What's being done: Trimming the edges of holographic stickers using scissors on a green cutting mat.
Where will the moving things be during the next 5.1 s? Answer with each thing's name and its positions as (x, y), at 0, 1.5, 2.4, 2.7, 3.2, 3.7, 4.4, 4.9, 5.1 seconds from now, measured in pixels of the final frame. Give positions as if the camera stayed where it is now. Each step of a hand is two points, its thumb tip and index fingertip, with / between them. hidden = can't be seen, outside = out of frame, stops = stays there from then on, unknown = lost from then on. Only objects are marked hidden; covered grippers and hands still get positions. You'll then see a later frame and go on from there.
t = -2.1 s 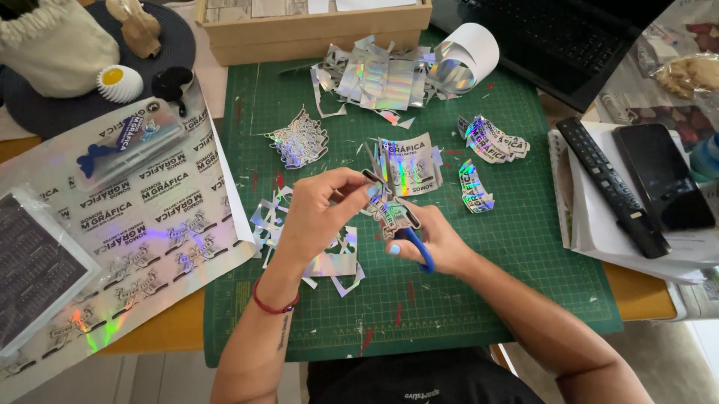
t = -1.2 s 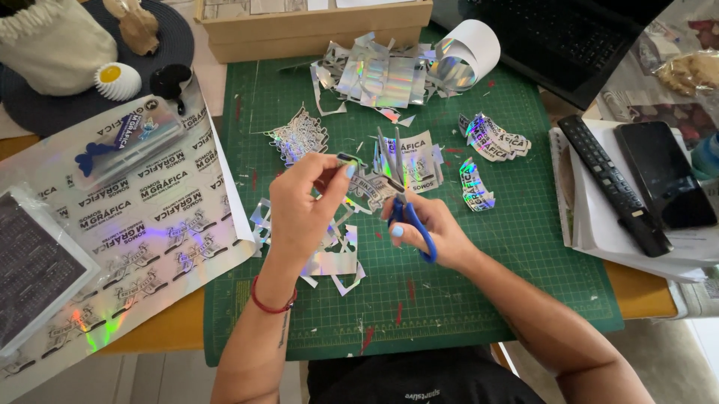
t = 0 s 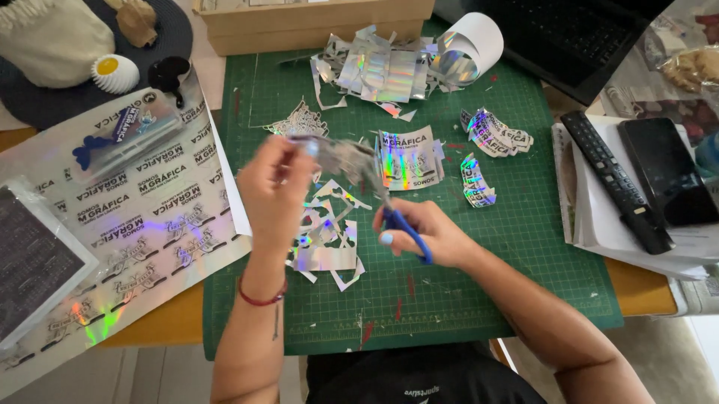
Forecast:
blue-handled scissors: (389, 209) (495, 151) (513, 136) (512, 134) (528, 130) (557, 116) (510, 141) (449, 163) (401, 200)
rectangular holographic sticker: hidden hidden hidden hidden (415, 156) (422, 154) (438, 182) (364, 137) (351, 136)
left hand: (312, 149)/(314, 157) (359, 250)/(353, 203) (403, 183)/(394, 162) (404, 180)/(403, 156) (406, 182)/(404, 166) (415, 176)/(410, 138) (421, 197)/(418, 178) (362, 167)/(368, 142) (354, 164)/(350, 131)
right hand: (377, 239)/(376, 232) (483, 179)/(458, 168) (490, 152)/(472, 144) (487, 152)/(470, 145) (507, 144)/(488, 136) (525, 125)/(516, 117) (460, 159)/(476, 144) (418, 195)/(419, 180) (387, 232)/(386, 216)

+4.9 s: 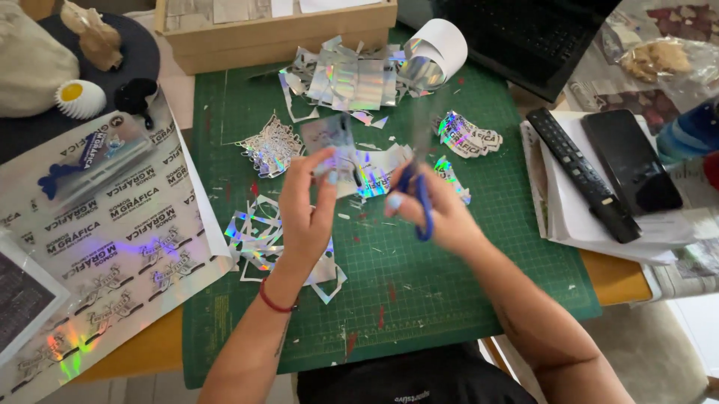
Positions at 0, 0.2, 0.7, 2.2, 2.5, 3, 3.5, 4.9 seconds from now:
blue-handled scissors: (417, 168) (372, 208) (370, 209) (372, 213) (369, 214) stops
rectangular holographic sticker: (330, 148) (315, 149) (326, 153) (317, 152) (316, 151) (312, 151) (311, 153) (318, 155)
left hand: (331, 178)/(334, 153) (321, 176)/(313, 144) (330, 179)/(318, 146) (329, 182)/(310, 141) (325, 185)/(310, 144) (316, 185)/(307, 143) (315, 184)/(306, 134) (327, 188)/(314, 139)
right hand: (389, 202)/(390, 187) (360, 241)/(360, 224) (357, 253)/(358, 231) (355, 246)/(358, 235) (353, 246)/(358, 237) (352, 251)/(358, 244) stops

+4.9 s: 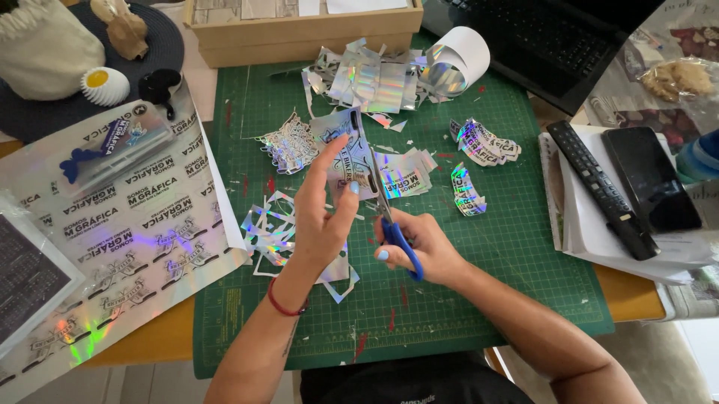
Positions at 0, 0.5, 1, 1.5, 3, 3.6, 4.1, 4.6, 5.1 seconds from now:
blue-handled scissors: (388, 218) (393, 217) (393, 216) (398, 215) (396, 215) (394, 217) (402, 217) stops
rectangular holographic sticker: (346, 155) (355, 159) (354, 158) (367, 166) (362, 167) (360, 168) (373, 172) stops
left hand: (352, 188)/(343, 138) (361, 194)/(355, 143) (359, 195)/(356, 141) (364, 202)/(368, 148) (357, 201)/(364, 150) (351, 201)/(364, 150) (370, 211)/(378, 159) (369, 210)/(376, 158) (381, 207)/(383, 158)
right hand: (370, 253)/(377, 244) (378, 255)/(379, 240) (375, 252)/(380, 242) (379, 254)/(381, 239) (382, 255)/(387, 242) (379, 257)/(386, 247) (387, 254)/(386, 242) stops

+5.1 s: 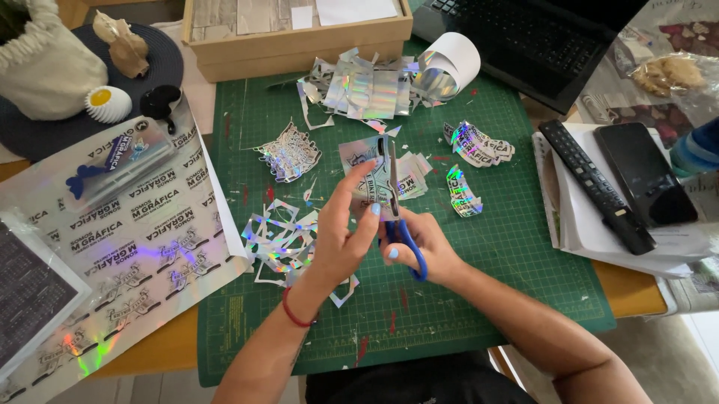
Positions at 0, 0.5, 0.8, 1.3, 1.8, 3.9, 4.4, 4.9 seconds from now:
blue-handled scissors: (397, 220) (399, 218) (398, 218) (401, 215) (402, 219) (403, 204) stops
rectangular holographic sticker: (370, 177) (370, 176) (368, 176) (375, 170) (378, 174) (384, 181) stops
left hand: (374, 211)/(374, 163) (378, 208)/(372, 165) (376, 207)/(367, 162) (368, 199)/(343, 150) (375, 200)/(380, 215) unknown
right hand: (379, 255)/(379, 244) (378, 248)/(380, 241) (377, 250)/(380, 242) (380, 246)/(383, 237) (379, 244)/(385, 232) (389, 233)/(378, 225) stops

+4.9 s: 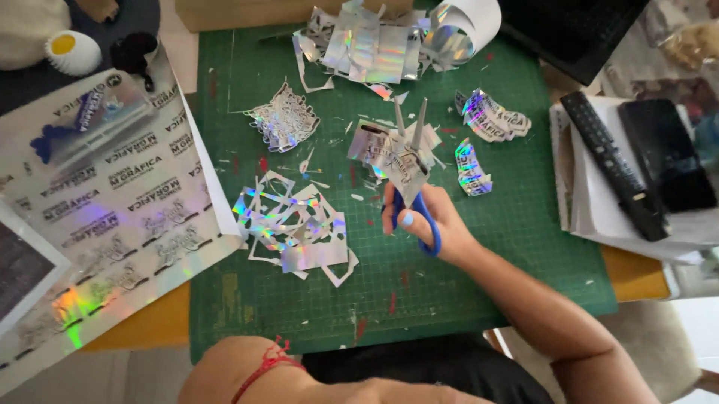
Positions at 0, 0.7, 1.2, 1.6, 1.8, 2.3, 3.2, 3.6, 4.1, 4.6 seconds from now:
blue-handled scissors: (409, 185) (419, 191) (392, 188) stops
rectangular holographic sticker: (390, 158) (399, 153) (360, 145) (370, 143) (372, 146) (375, 151) (386, 138) (381, 141) stops
right hand: (398, 217)/(382, 205) (396, 219)/(392, 220) (380, 224)/(383, 214) (382, 227)/(374, 222) (382, 225)/(376, 218) (382, 230)/(384, 217) (382, 226)/(378, 215) (381, 227)/(376, 215) (382, 229)/(375, 214) (381, 231)/(380, 217)

